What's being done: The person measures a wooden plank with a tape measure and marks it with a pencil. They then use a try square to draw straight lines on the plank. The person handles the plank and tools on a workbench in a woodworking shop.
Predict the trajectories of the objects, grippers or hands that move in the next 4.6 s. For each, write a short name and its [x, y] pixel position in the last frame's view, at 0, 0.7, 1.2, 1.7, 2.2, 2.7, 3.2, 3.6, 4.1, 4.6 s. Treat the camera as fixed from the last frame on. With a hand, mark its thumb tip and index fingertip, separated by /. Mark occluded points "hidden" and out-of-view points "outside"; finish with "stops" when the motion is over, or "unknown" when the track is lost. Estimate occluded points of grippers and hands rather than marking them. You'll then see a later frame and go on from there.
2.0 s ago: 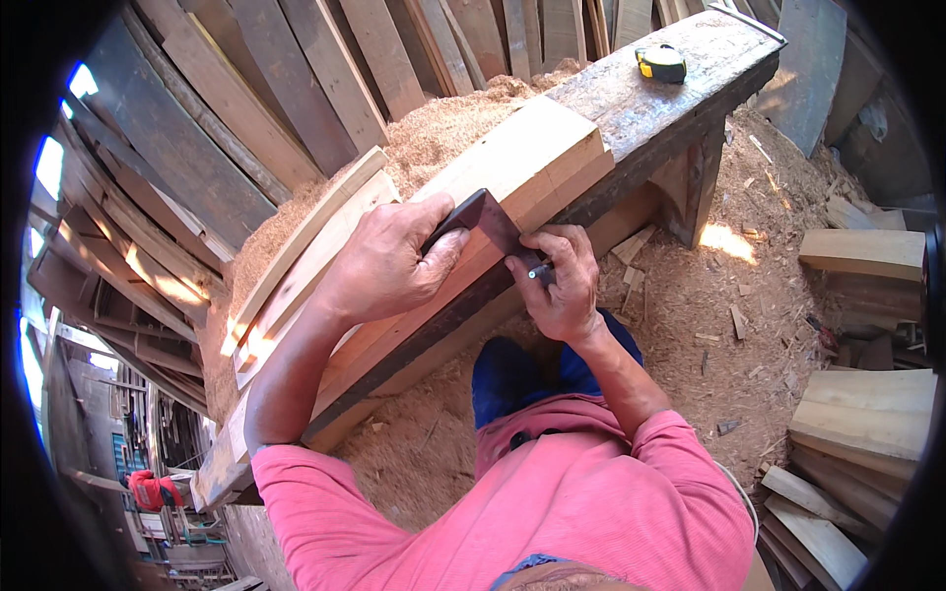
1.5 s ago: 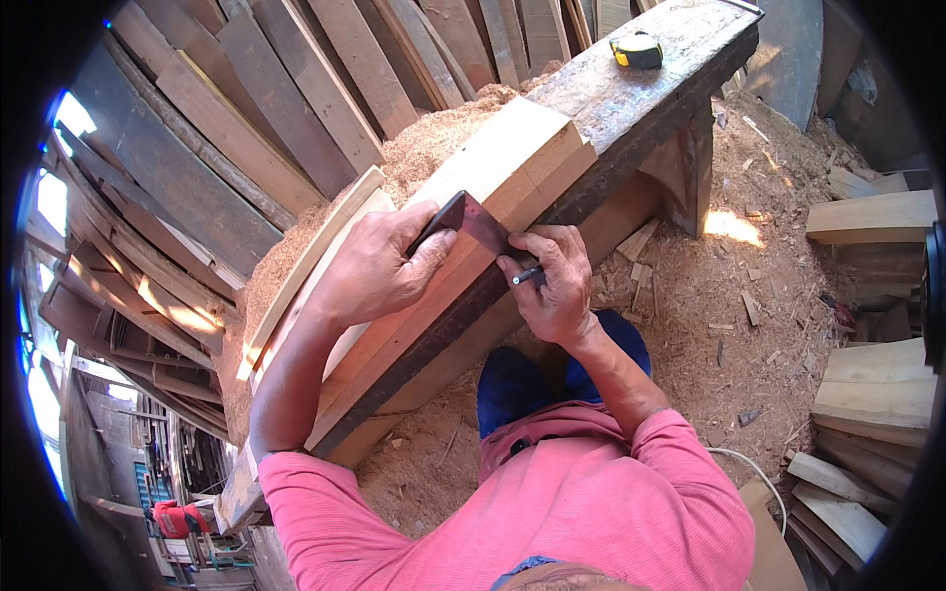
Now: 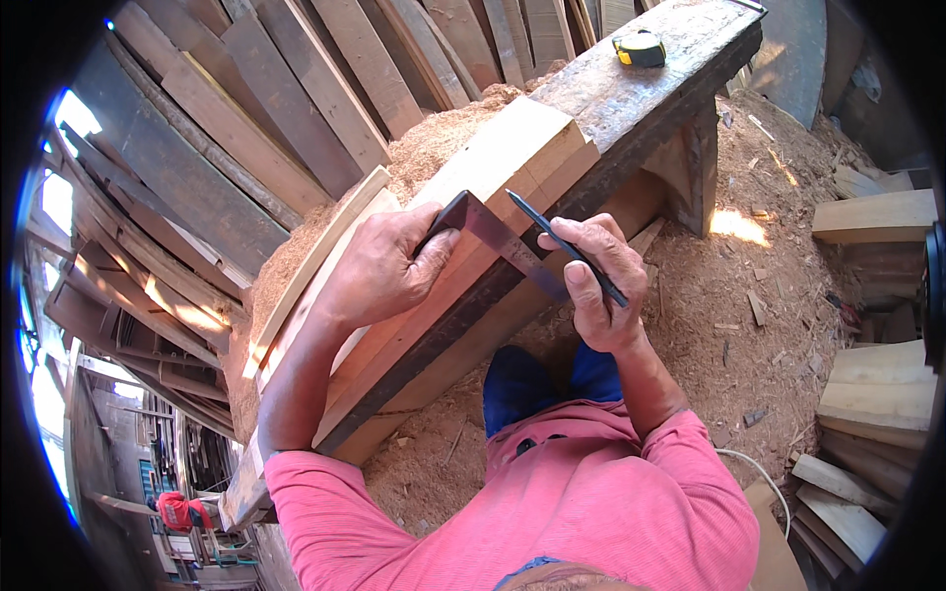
dark pencil: [566, 248] [536, 281] [530, 282] [533, 278] [535, 278] [531, 281] [589, 264] [572, 247] [563, 267] [553, 245]
left hand: [450, 237]/[433, 240] [449, 236]/[434, 238] [450, 238]/[441, 236] [450, 234]/[450, 226] [453, 234]/[455, 221] [447, 236]/[442, 233] stops
right hand: [567, 264]/[558, 221] [512, 267]/[524, 242] [510, 261]/[519, 238] [510, 257]/[519, 235] [511, 258]/[519, 235] [512, 256]/[518, 238] [558, 250]/[560, 210] [561, 263]/[554, 226] [559, 270]/[541, 246] [547, 263]/[534, 230]

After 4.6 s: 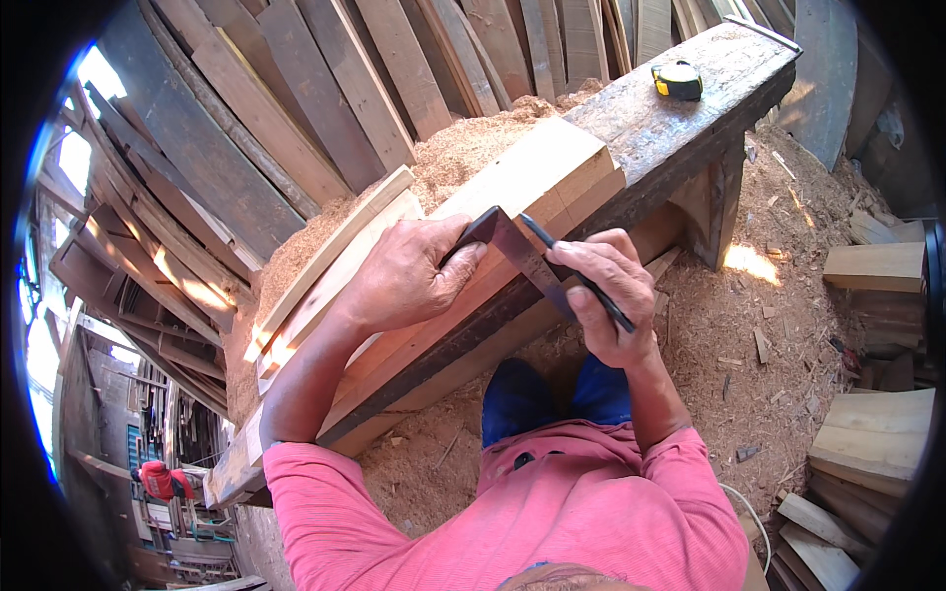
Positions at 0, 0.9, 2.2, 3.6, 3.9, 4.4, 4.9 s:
dark pencil: [576, 272] [576, 289] [551, 320] [551, 321] [551, 320] [649, 303] [583, 307]
right hand: [569, 289]/[560, 255] [557, 287]/[561, 281] [525, 283]/[536, 262] [528, 282]/[535, 262] [527, 281]/[535, 260] [650, 296]/[624, 246] [552, 279]/[559, 260]

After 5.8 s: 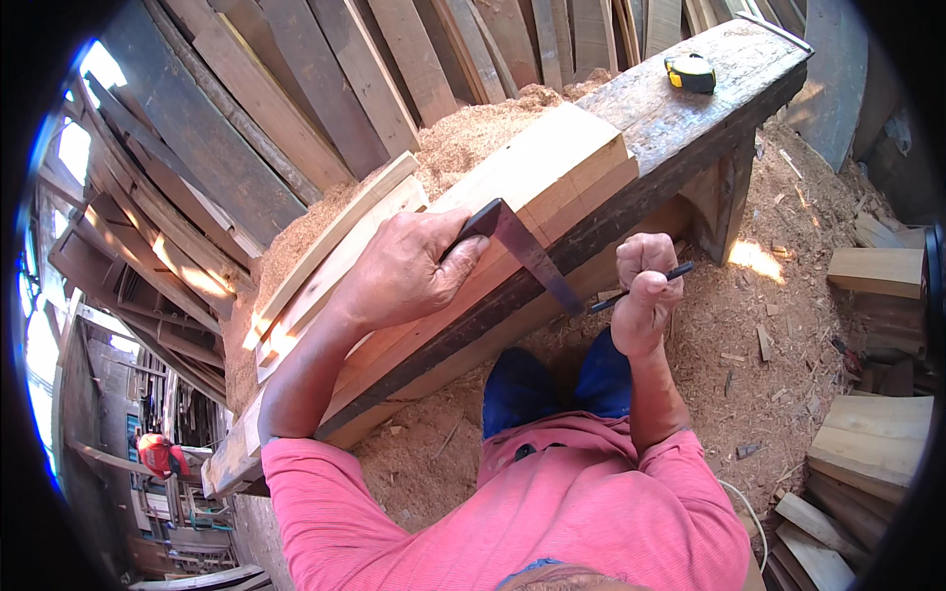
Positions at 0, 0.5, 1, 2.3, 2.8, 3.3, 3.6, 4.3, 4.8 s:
metal try square with dark handle: [513, 233] [513, 234] [512, 233] [513, 233] [514, 233] [513, 233] [512, 234] [513, 234] [506, 260]
dark pencil: [640, 290] [629, 292] [573, 271] [611, 276] [589, 263] [587, 262] [587, 264] [579, 264] [646, 300]
left hand: [476, 244]/[458, 243] [476, 242]/[456, 244] [474, 242]/[458, 244] [473, 240]/[456, 245] [476, 243]/[460, 244] [475, 240]/[456, 245] [473, 241]/[455, 245] [473, 242]/[457, 244] [466, 274]/[453, 271]
right hand: [651, 277]/[617, 240] [625, 294]/[610, 249] [569, 287]/[560, 255] [611, 284]/[596, 254] [587, 276]/[573, 239] [588, 274]/[573, 238] [586, 276]/[571, 238] [579, 282]/[567, 247] [618, 292]/[611, 303]

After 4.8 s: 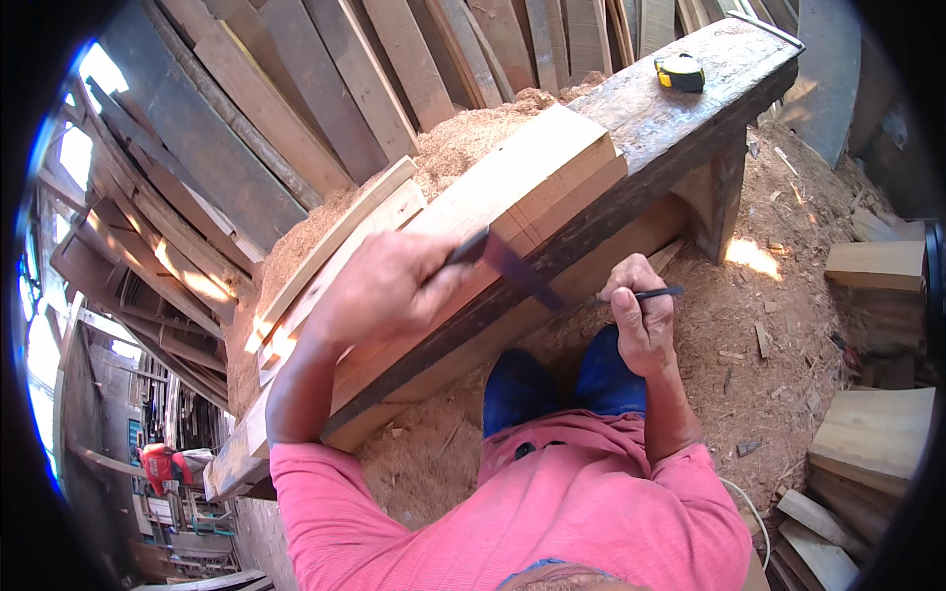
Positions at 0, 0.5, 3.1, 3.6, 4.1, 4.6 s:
metal try square with dark handle: [500, 257] [603, 303] [571, 177] stops
dark pencil: [639, 295] hidden hidden [487, 293] [487, 298] [704, 366]
left hand: [461, 272]/[449, 270] [526, 396]/[522, 361] [369, 381]/[332, 310] [371, 368]/[338, 298] [361, 369]/[332, 302] [343, 378]/[322, 309]
right hand: [611, 288]/[604, 299] [565, 330]/[562, 316] unknown

